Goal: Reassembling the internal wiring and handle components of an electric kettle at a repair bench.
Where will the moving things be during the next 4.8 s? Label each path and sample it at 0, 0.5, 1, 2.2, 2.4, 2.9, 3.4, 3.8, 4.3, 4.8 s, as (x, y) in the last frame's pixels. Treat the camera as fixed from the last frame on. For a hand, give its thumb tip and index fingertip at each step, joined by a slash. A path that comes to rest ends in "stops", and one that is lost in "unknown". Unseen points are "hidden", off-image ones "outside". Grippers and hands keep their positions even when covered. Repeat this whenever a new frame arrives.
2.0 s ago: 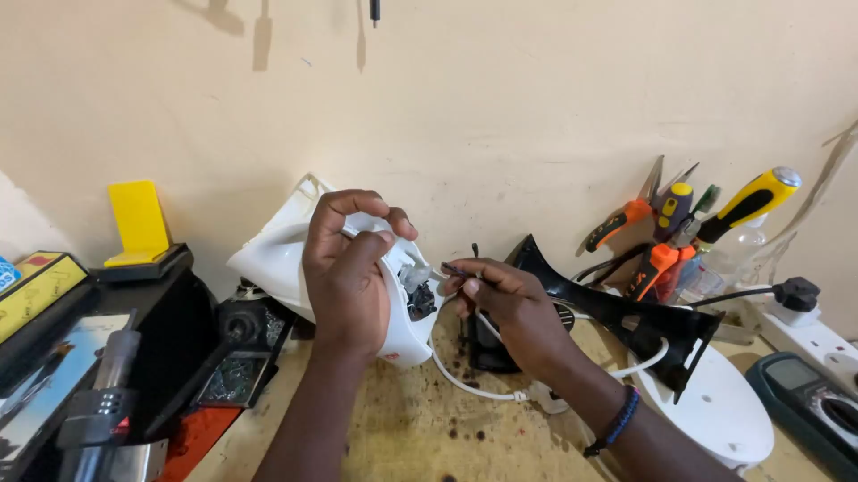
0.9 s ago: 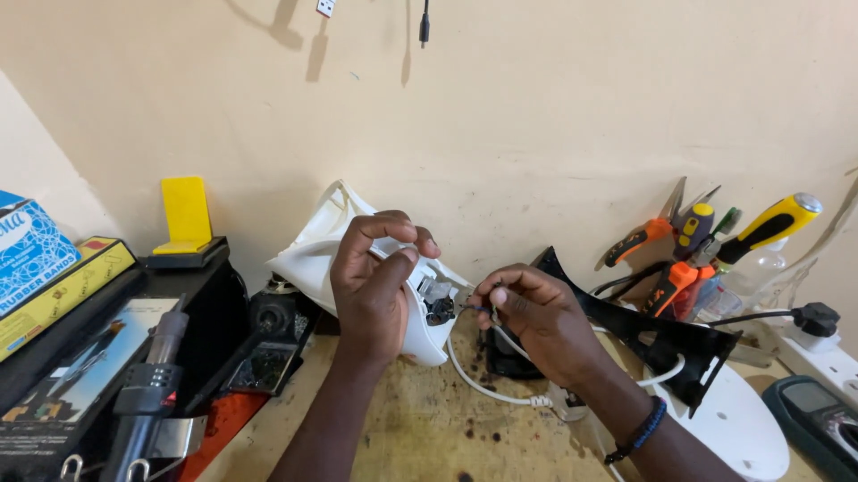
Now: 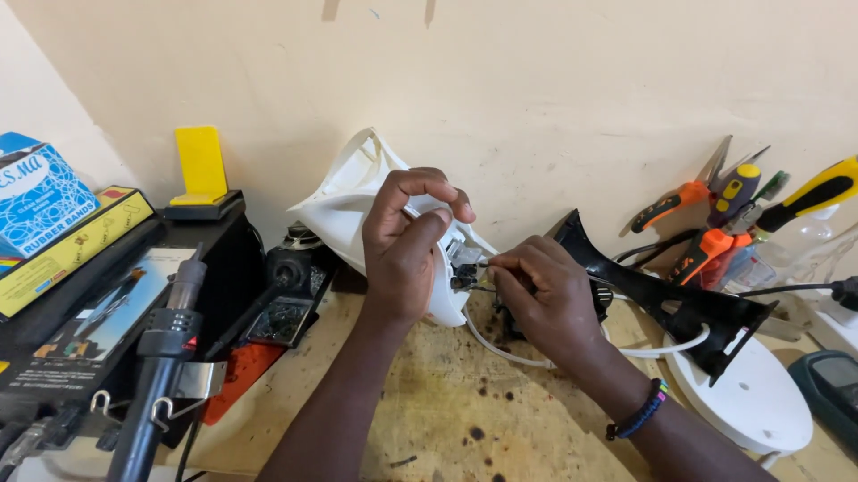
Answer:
white plastic kettle body: (351, 221) (354, 216) (365, 211) (430, 237) stops
white power cord with plug: (526, 360) (515, 360) (508, 358) (560, 325) (554, 325) (562, 327) (584, 339) (604, 345) (583, 365) (574, 370)
black curved kettle handle cover: (660, 297) (660, 297) (660, 297) (660, 297) (660, 297) (660, 297) (660, 297) (646, 279) (702, 305) (702, 305)
left hand: (444, 213)/(447, 195) (453, 219)/(464, 200) (486, 227)/(495, 209) (416, 394)/(438, 353) (409, 370)/(424, 351) (603, 373)/(605, 355) (537, 279)/(534, 246) (576, 368)/(586, 354) (561, 358)/(569, 350) (556, 365)/(565, 360)
right hand: (493, 259)/(489, 259) (491, 263)/(490, 271) (496, 280)/(510, 292) (536, 239)/(534, 244) (534, 239)/(533, 241) (546, 230)/(544, 223) (548, 230)/(542, 241) (600, 268)/(609, 249) (504, 266)/(498, 262) (465, 270)/(480, 267)

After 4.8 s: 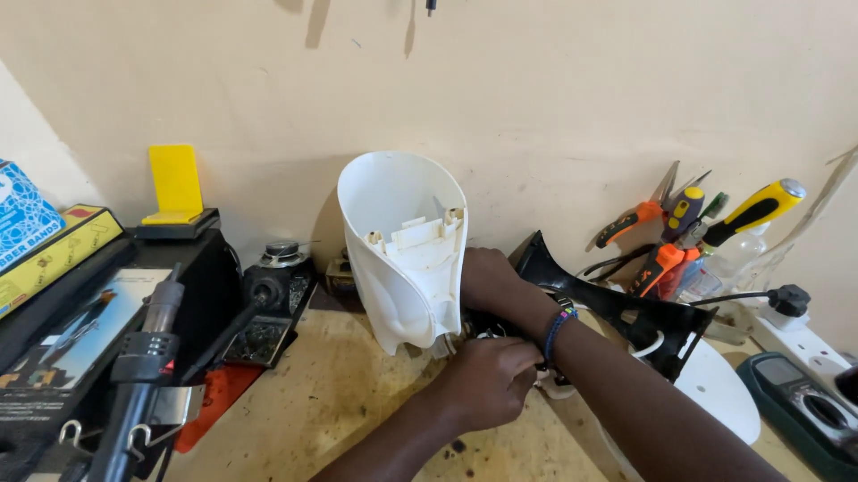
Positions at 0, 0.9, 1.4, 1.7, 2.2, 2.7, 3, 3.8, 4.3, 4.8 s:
white power cord with plug: (547, 378) (548, 352) stops
metal tweezers: hidden (565, 214) (562, 226) (563, 227) (563, 229) (560, 231) (560, 236) (550, 235) (551, 256) (584, 247)
left hand: (530, 374)/(538, 369) (508, 276)/(520, 259) (503, 274)/(517, 254) (508, 274)/(521, 256) (515, 276)/(518, 259) (508, 278)/(515, 271) (517, 282)/(523, 276) (500, 280)/(514, 278) (495, 276)/(511, 269) (503, 275)/(521, 272)
right hand: (442, 284)/(455, 282) (545, 230)/(541, 219) (540, 236)/(546, 222) (538, 238)/(545, 225) (538, 240)/(541, 229) (537, 251)/(534, 241) (539, 256)/(534, 249) (524, 261)/(520, 256) (528, 268)/(521, 265) (551, 255)/(558, 248)

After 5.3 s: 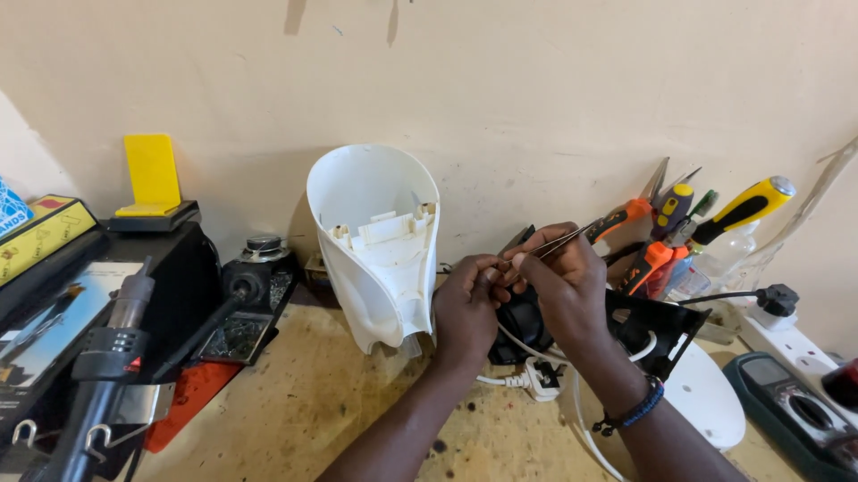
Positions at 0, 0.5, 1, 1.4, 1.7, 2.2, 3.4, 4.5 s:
metal tweezers: (552, 244) (548, 240) (538, 246) (544, 255) (548, 254) (528, 288) (549, 253) (538, 255)
right hand: (523, 254)/(524, 248) (519, 253)/(518, 251) (510, 264)/(510, 257) (514, 266)/(512, 262) (519, 259)/(528, 251) (507, 269)/(495, 282) (516, 257)/(527, 254) (514, 262)/(520, 258)

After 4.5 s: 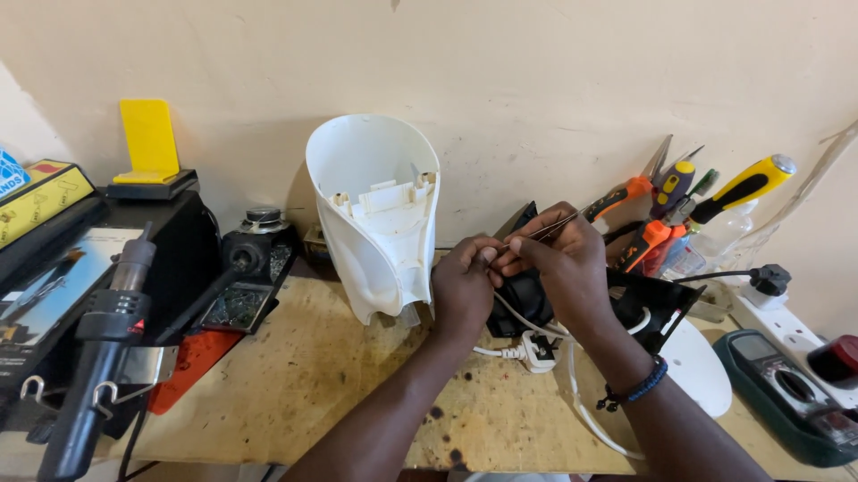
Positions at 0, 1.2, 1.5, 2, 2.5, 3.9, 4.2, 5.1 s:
metal tweezers: (540, 232) (542, 240) (545, 229) (557, 225) (544, 227) stops

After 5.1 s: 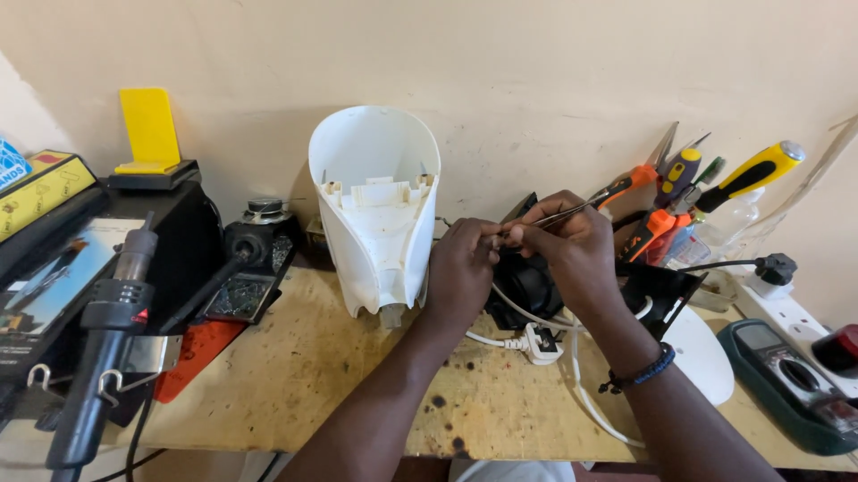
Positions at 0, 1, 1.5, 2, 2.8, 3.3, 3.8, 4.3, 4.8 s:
metal tweezers: (554, 217) (557, 217) (549, 221) (557, 215) (557, 217) (550, 236) (569, 209) (556, 217) (557, 222)
right hand: (514, 225)/(522, 223) (517, 219)/(526, 218) (512, 235)/(521, 233) (519, 224)/(527, 219) (518, 230)/(531, 224) (507, 238)/(526, 237) (532, 219)/(542, 214) (522, 222)/(530, 220) (521, 229)/(525, 230)

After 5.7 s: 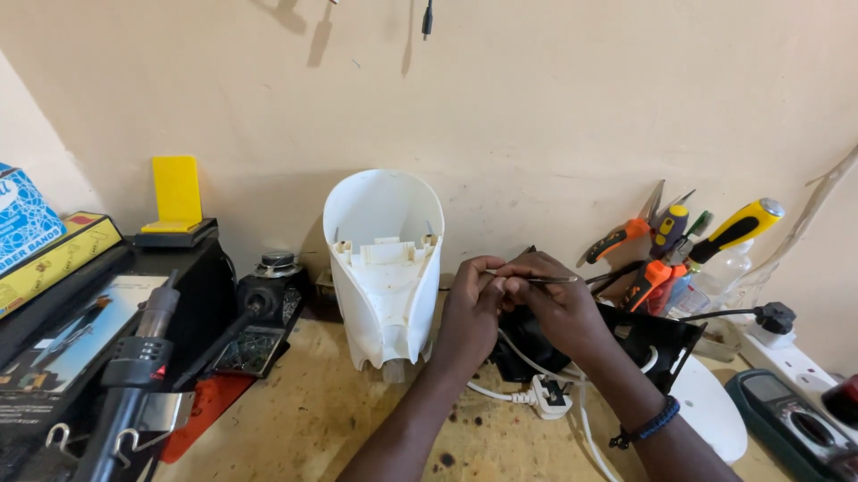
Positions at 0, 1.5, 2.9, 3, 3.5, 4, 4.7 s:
metal tweezers: (536, 278) (559, 258) (571, 258) (583, 254) (568, 258) (561, 273) (551, 279)
left hand: (494, 276)/(503, 263) (489, 282)/(506, 280) (494, 280)/(504, 282) (491, 279)/(502, 278) (492, 278)/(507, 275) (492, 282)/(509, 279) (493, 282)/(507, 284)
right hand: (507, 274)/(497, 273) (523, 275)/(528, 264) (529, 267)/(531, 262) (535, 262)/(542, 258) (522, 268)/(534, 258) (518, 273)/(528, 263) (512, 276)/(517, 271)

